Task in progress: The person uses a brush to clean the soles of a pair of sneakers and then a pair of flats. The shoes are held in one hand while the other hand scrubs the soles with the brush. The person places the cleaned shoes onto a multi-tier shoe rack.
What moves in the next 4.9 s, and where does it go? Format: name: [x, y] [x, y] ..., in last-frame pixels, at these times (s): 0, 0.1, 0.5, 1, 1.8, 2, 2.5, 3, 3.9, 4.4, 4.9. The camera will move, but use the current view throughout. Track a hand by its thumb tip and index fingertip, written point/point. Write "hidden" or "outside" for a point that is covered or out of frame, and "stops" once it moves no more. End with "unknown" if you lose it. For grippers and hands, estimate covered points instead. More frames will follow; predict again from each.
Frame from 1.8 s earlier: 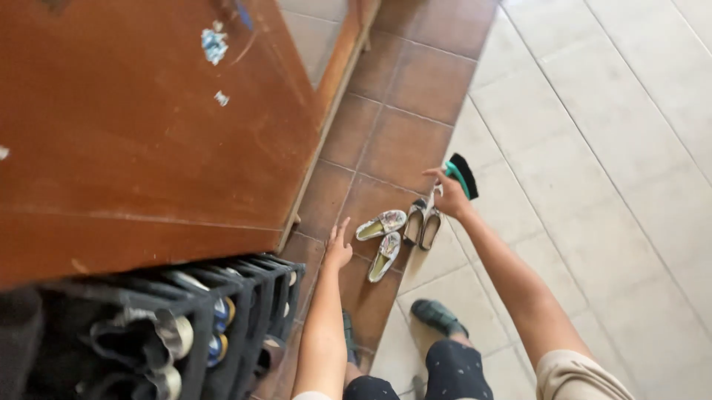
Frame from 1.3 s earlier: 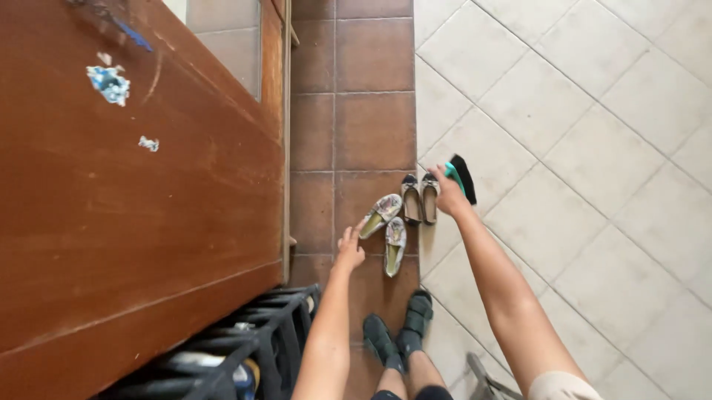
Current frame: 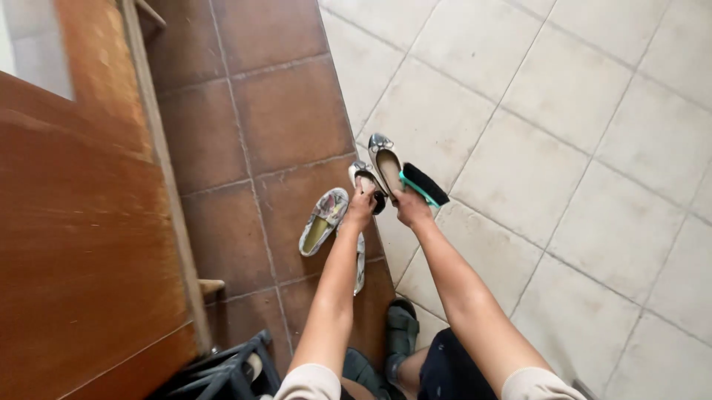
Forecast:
teal scrub brush with black bristles: [424, 184] [424, 186] [400, 199] [345, 263] outside outside outside outside outside outside outside
cream flat with black toe: [386, 164] [382, 167] [340, 194] [301, 273] outside outside outside outside outside outside outside
cream flat with black toe: [366, 186] [364, 189] [314, 217] [269, 353] outside outside outside stops
left hand: [376, 199]/[378, 187] [372, 200]/[373, 186] [352, 232]/[334, 232] [331, 348]/[304, 345] outside outside outside outside outside outside outside
right hand: [392, 203]/[393, 196] [389, 207]/[391, 199] [361, 242]/[364, 230] [333, 331]/[333, 305] outside outside outside outside outside outside outside

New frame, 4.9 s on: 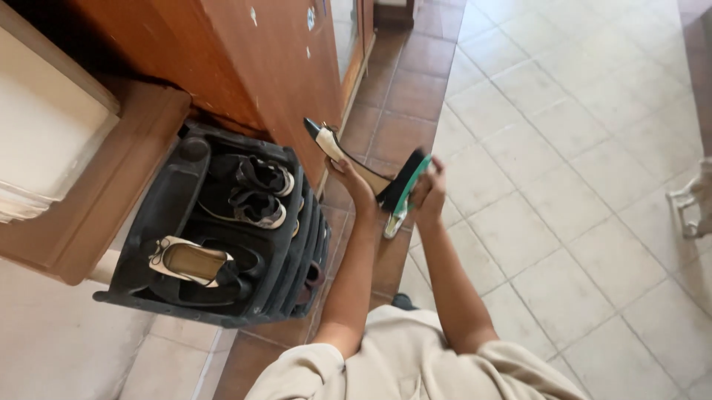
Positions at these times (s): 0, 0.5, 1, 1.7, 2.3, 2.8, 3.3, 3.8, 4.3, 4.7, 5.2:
teal scrub brush with black bristles: [408, 181] [383, 197] [369, 167] [345, 217] [315, 179] [289, 227] [311, 227] [342, 184] [349, 159] [356, 160] [335, 172]
cream flat with black toe: [347, 162] [351, 140] [340, 149] [306, 181] [300, 214] [259, 212] [232, 190] [276, 164] [318, 149] [300, 158] [260, 185]
left hand: [341, 158]/[325, 155] [362, 155]/[335, 152] [347, 166]/[322, 160] [318, 193]/[298, 187] [309, 221]/[287, 214] [271, 227]/[249, 222] [257, 187]/[233, 196] [289, 172]/[284, 167] [327, 157]/[315, 151] [313, 156]/[284, 166] [281, 174]/[253, 200]
right hand: [425, 171]/[434, 157] [389, 178]/[393, 166] [373, 149]/[374, 133] [341, 193]/[339, 181] [321, 158]/[318, 148] [279, 189]/[290, 204] [313, 210]/[308, 195] [348, 160]/[350, 151] [352, 136]/[355, 124] [363, 140]/[367, 127] [345, 152]/[349, 142]

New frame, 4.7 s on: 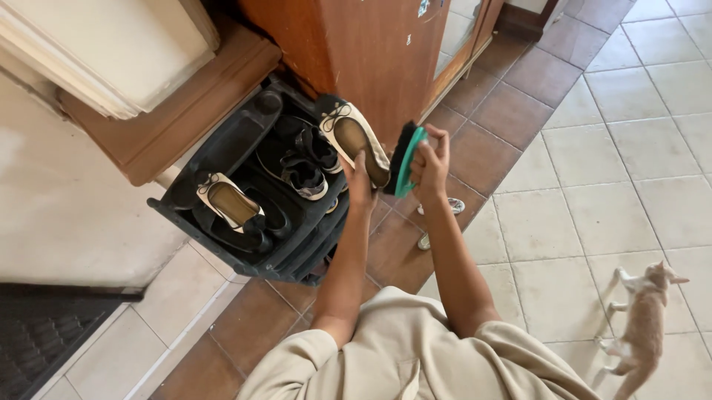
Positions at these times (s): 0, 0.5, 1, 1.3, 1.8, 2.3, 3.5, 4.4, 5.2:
teal scrub brush with black bristles: [406, 160] [381, 164] [366, 186] [381, 168] [446, 137] [462, 152] [464, 161] [517, 116] [472, 133]
cream flat with black toe: [354, 139] [308, 152] [300, 169] [307, 165] [378, 146] [393, 145] [392, 141] [474, 110] [434, 154]
left hand: [366, 141]/[337, 142] [329, 149]/[297, 164] [315, 176]/[300, 179] [312, 166]/[296, 171] [379, 153]/[358, 157] [400, 149]/[378, 157] [419, 149]/[379, 148] [492, 122]/[464, 118] [451, 165]/[415, 172]
right hand: [420, 142]/[429, 130] [398, 148]/[405, 139] [383, 169]/[390, 161] [397, 151]/[405, 141] [459, 114]/[467, 105] [472, 134]/[477, 120] [467, 147]/[471, 130] [520, 103]/[522, 82] [476, 120]/[480, 99]

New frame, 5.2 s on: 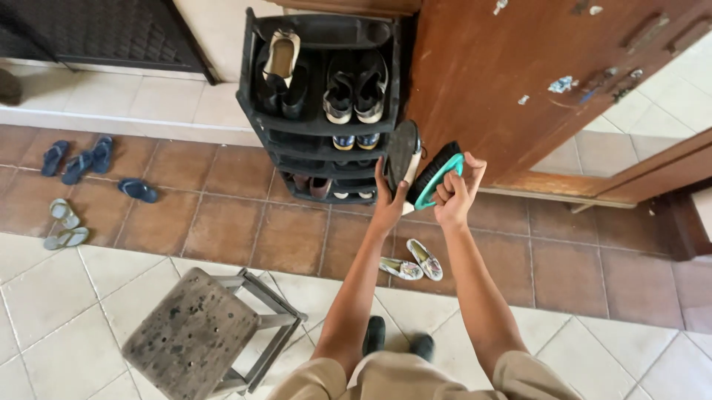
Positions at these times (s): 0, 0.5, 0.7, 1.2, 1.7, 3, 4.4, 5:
teal scrub brush with black bristles: [436, 176] [408, 174] [410, 176] [407, 178] [403, 164] [316, 113] [294, 68] [284, 86]
cream flat with black toe: [404, 162] [392, 144] [396, 146] [391, 129] [367, 121] [275, 92] [240, 22] [283, 36]
left hand: [403, 182]/[380, 158] [390, 161]/[378, 147] [394, 165]/[378, 146] [396, 149]/[379, 133] [389, 140]/[353, 124] [290, 111]/[273, 98] [237, 25]/[233, 21] [276, 62]/[278, 46]
right hand: [451, 172]/[468, 159] [419, 168]/[434, 155] [423, 170]/[436, 154] [414, 169]/[424, 152] [409, 155]/[422, 141] [332, 100]/[335, 87] [310, 66]/[322, 54] [291, 77]/[292, 64]

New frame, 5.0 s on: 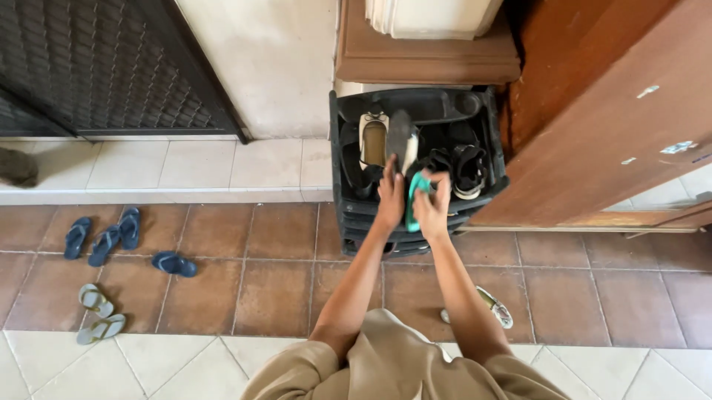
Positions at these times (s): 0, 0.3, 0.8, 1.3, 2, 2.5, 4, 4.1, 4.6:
teal scrub brush with black bristles: [416, 200] [419, 219] [429, 203] [446, 204] [501, 207] [498, 225] [450, 188] [437, 194] [420, 186]
cream flat with black toe: [402, 144] [409, 147] [418, 132] [401, 140] [460, 158] [477, 174] [450, 164] [444, 164] [415, 164]
left hand: [399, 173]/[393, 153] [409, 174]/[401, 153] [425, 159]/[408, 134] [428, 164]/[390, 143] [459, 189]/[447, 151] [472, 191]/[467, 160] [440, 182]/[441, 154] [434, 177]/[436, 151] [417, 179]/[406, 151]
right hand: [422, 190]/[427, 178] [427, 206]/[434, 194] [441, 191]/[456, 179] [464, 198]/[478, 188] [525, 204]/[537, 202] [518, 220]/[534, 212] [470, 171]/[474, 164] [458, 177]/[460, 169] [436, 169]/[436, 160]

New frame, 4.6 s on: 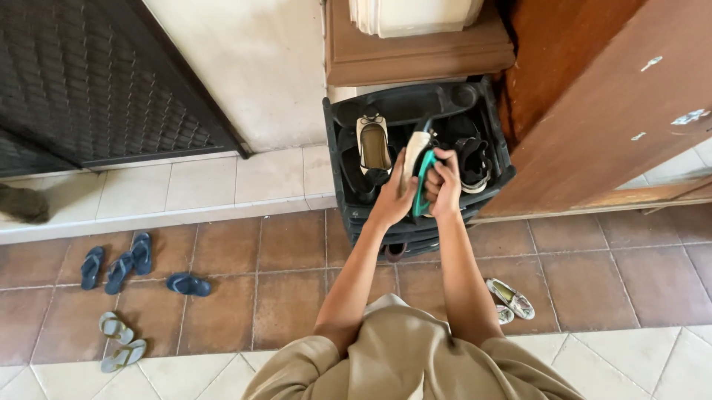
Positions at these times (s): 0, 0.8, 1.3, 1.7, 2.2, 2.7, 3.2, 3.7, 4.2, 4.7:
teal scrub brush with black bristles: [423, 181] [424, 175] [404, 185] [408, 179] [416, 179] [413, 188] [425, 184] [422, 192] [425, 188] [423, 206]
cream flat with black toe: [415, 159] [390, 155] [394, 156] [397, 158] [406, 157] [403, 158] [417, 161] [416, 156] [417, 162] [422, 174]
left hand: [418, 175]/[405, 147] [392, 173]/[384, 146] [402, 176]/[385, 146] [405, 180]/[388, 152] [409, 183]/[396, 152] [410, 180]/[393, 152] [419, 182]/[405, 154] [416, 180]/[408, 153] [412, 182]/[409, 156] [412, 182]/[417, 161]
right hand: [437, 162]/[438, 154] [445, 158]/[446, 149] [414, 168]/[414, 159] [421, 159]/[419, 149] [431, 162]/[431, 151] [427, 168]/[426, 156] [440, 167]/[441, 158] [439, 173]/[438, 164] [444, 171]/[445, 163] [442, 192]/[446, 185]

